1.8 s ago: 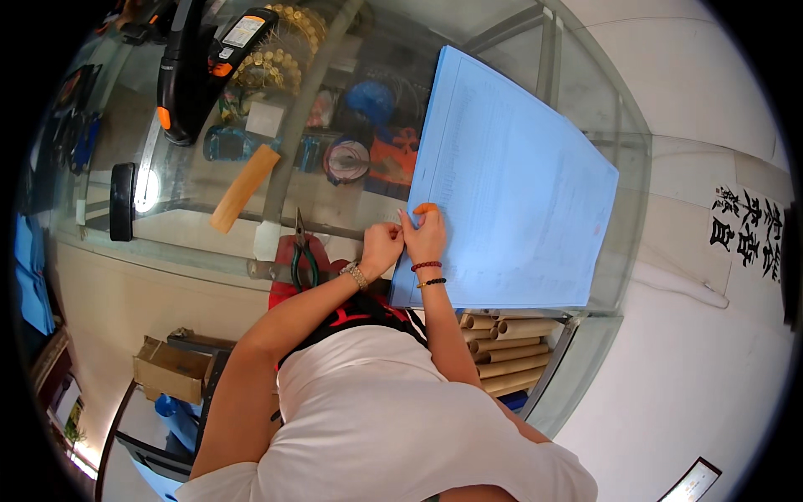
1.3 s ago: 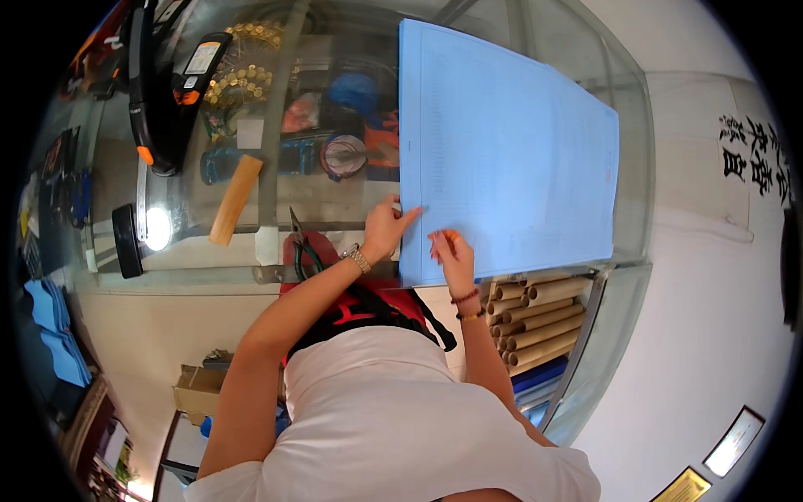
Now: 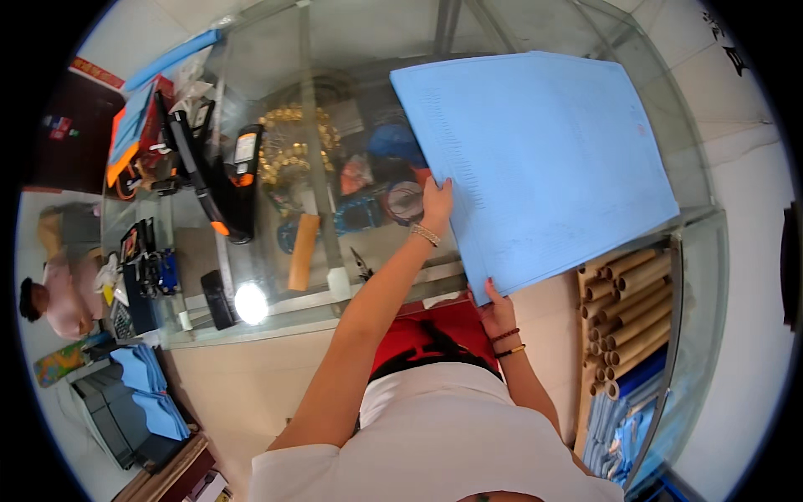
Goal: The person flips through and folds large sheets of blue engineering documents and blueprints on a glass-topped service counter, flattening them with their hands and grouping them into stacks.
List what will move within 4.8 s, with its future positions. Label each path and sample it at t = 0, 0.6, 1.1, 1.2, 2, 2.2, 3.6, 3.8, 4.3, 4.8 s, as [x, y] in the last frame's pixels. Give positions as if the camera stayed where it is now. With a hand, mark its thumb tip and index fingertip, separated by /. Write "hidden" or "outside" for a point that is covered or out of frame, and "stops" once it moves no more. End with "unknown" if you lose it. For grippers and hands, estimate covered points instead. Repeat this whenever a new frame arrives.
black and orange heavy-duty stapler: [226, 191] [226, 191] [226, 191] [226, 191] [319, 232] [403, 231] [425, 245] [430, 247] [460, 227] [434, 232]
green-handled pliers: [364, 267] [382, 287] [276, 292] [258, 302] [252, 293] stops
flat tan wooden block: [302, 251] [302, 251] [259, 246] [251, 258] stops
left hand: [439, 178]/[435, 176] [388, 278]/[376, 246] [273, 276]/[265, 247] [256, 275]/[236, 253] [309, 247]/[293, 219] [399, 261]/[389, 226] [508, 244]/[544, 224] [518, 252]/[554, 233] [420, 239]/[417, 166] [426, 248]/[418, 213]
right hand: [486, 283]/[485, 277] [484, 282]/[483, 277] [489, 280]/[485, 275] [489, 280]/[485, 276] [487, 276]/[481, 270] [483, 276]/[478, 271] [456, 196]/[466, 157] [462, 188]/[482, 155] [548, 148]/[551, 115] [443, 267]/[448, 238]

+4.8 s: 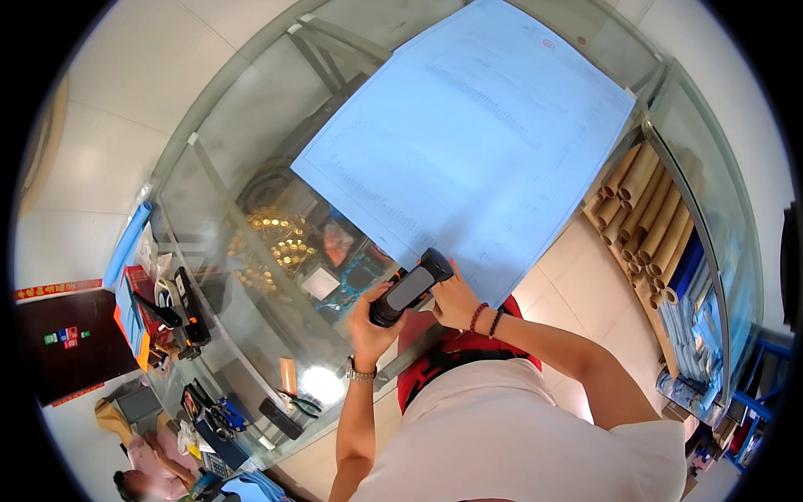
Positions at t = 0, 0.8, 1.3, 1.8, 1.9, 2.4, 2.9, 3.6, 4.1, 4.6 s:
black and orange heavy-duty stapler: [405, 292] [306, 209] [311, 203] [331, 197] [338, 194] [320, 218] [307, 211] [242, 298] [234, 371] [232, 365]
left hand: [408, 308]/[383, 285] [314, 220]/[291, 206] [318, 217]/[292, 193] [334, 207]/[319, 173] [356, 183]/[335, 138] [406, 174]/[414, 142] [335, 166]/[300, 114] [226, 299]/[208, 295] [207, 372]/[201, 379] [206, 364]/[186, 371]
right hand: [439, 304]/[429, 278] [436, 295]/[427, 270] [431, 295]/[420, 265] [322, 146]/[317, 127] [338, 151]/[330, 132] [340, 164]/[335, 138] [317, 115]/[311, 93] [560, 179]/[560, 159] [551, 193]/[551, 173] [529, 201]/[525, 181]

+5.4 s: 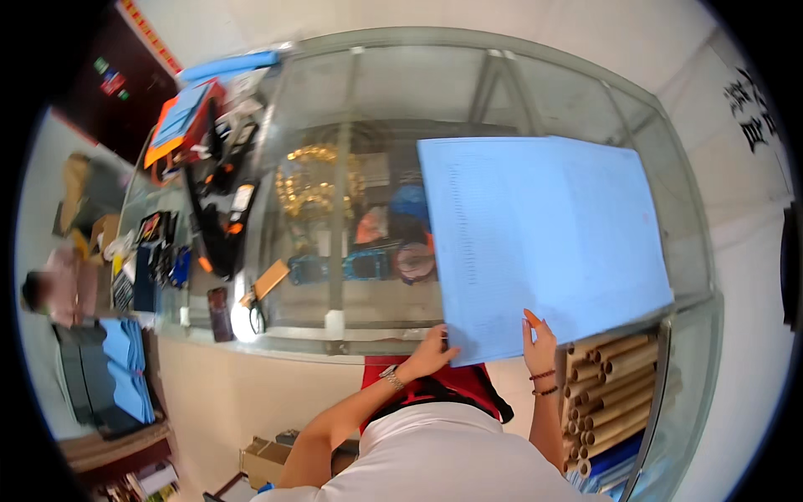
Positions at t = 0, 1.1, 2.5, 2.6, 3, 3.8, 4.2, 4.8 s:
stack of large blue blueprint sheets: [546, 242] [549, 241] [509, 239] [490, 232] [464, 243] [479, 236] [469, 240] [482, 235]
left hand: [459, 351]/[453, 328] [481, 296]/[468, 283] [557, 354]/[557, 328] [553, 358]/[554, 336] [549, 369]/[551, 351] [398, 301]/[408, 287] [420, 291]/[394, 279] [424, 290]/[401, 277]
right hand: [529, 324]/[529, 314] [622, 326]/[597, 317] [591, 303]/[592, 290] [538, 330]/[537, 307] [440, 355]/[426, 335] [488, 344]/[469, 324] [472, 357]/[457, 335] [544, 275]/[558, 251]

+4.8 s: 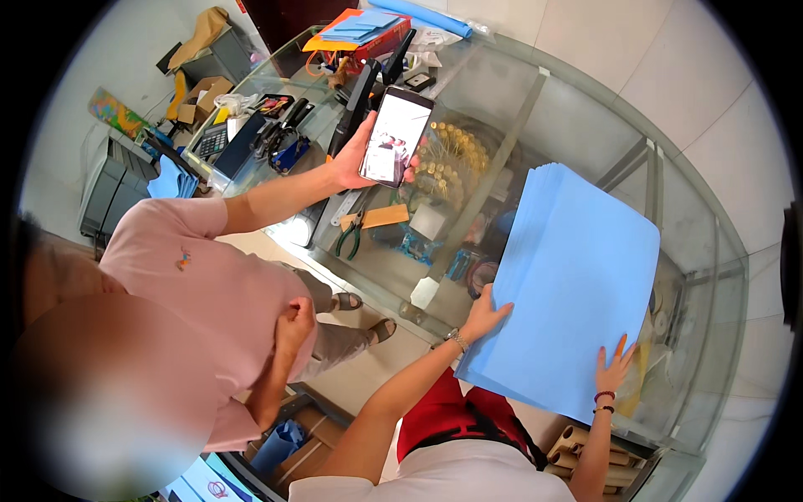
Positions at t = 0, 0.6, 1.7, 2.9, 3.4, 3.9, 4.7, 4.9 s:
stack of large blue blueprint sheets: [568, 289] [568, 286] [578, 292] [614, 306] [571, 285] [579, 293] [633, 337] [616, 327]
left hand: [512, 306]/[496, 285] [514, 303]/[498, 284] [532, 269]/[525, 253] [664, 299]/[650, 286] [615, 303]/[606, 299] [629, 324]/[626, 318] [676, 432]/[694, 407] [658, 395]/[668, 368]
right hand: [603, 349]/[625, 335] [602, 351]/[622, 337] [583, 349]/[602, 331] [658, 313]/[650, 294] [620, 272]/[611, 288] [619, 293]/[623, 298] [706, 384]/[699, 378] [676, 397]/[670, 392]

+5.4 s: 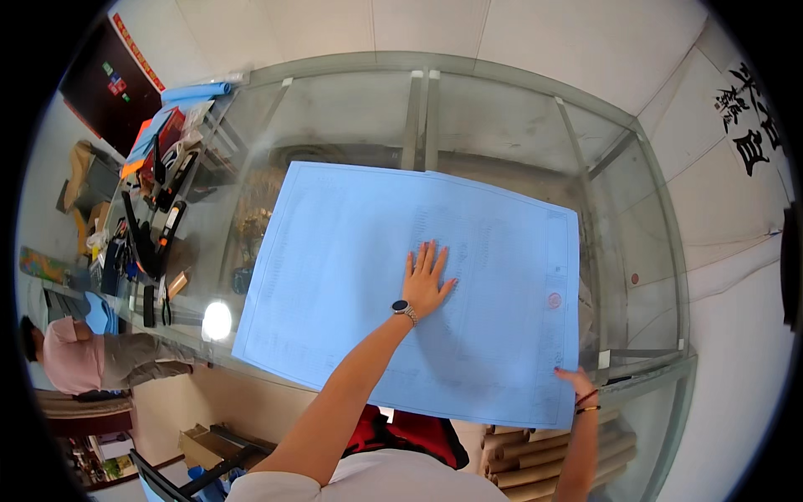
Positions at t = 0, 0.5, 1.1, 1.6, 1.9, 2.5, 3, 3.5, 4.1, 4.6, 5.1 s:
stack of large blue blueprint sheets: [418, 289] [375, 284] [352, 266] [337, 271] [331, 269] [320, 275] [328, 273] [347, 270] [345, 264] [334, 269] [342, 255]
left hand: [454, 279]/[444, 248] [451, 283]/[449, 259] [434, 336]/[432, 313] [393, 373]/[397, 358] [327, 374]/[349, 364] [242, 305]/[244, 304] [257, 310]/[257, 309] [269, 299]/[259, 290] [276, 287]/[258, 292] [312, 332]/[269, 302] [340, 367]/[355, 362]
right hand: [559, 368]/[555, 363] [409, 287]/[416, 283] [284, 274]/[305, 274] [270, 279]/[283, 282] [277, 284]/[288, 285] [378, 305]/[391, 276] [380, 316]/[385, 290] unknown

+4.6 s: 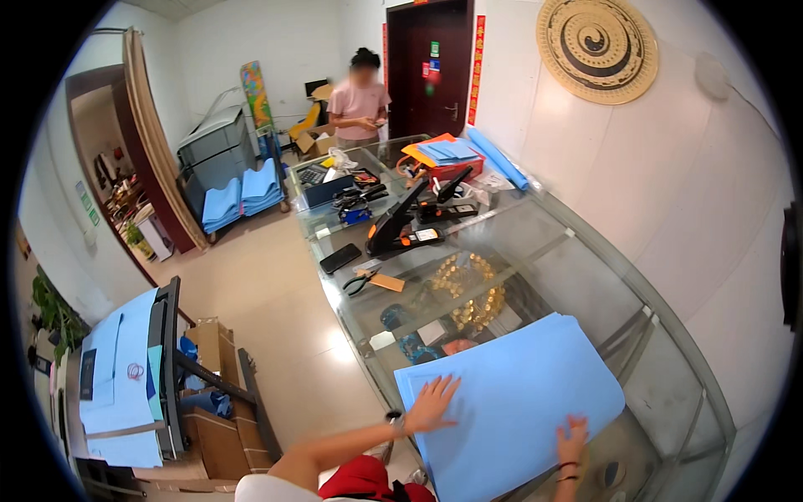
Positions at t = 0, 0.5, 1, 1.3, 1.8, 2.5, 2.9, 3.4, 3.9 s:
stack of large blue blueprint sheets: [512, 402] [516, 395] [507, 398] [440, 417] [430, 421] [429, 417] [399, 396] [296, 296] [248, 228]
left hand: [457, 424]/[456, 378] [444, 461]/[444, 464] [410, 438]/[408, 440] [349, 405]/[352, 413] [331, 399]/[332, 401] [337, 382]/[334, 398] [317, 364]/[317, 381] [218, 335]/[225, 347] [189, 272]/[200, 279]
right hand: [559, 429]/[570, 417] [611, 379]/[619, 381] [607, 411]/[617, 414] [560, 478]/[576, 472] [540, 463]/[522, 468] [533, 457]/[519, 463] [514, 434]/[506, 441] [392, 297]/[401, 304] [305, 201]/[314, 209]

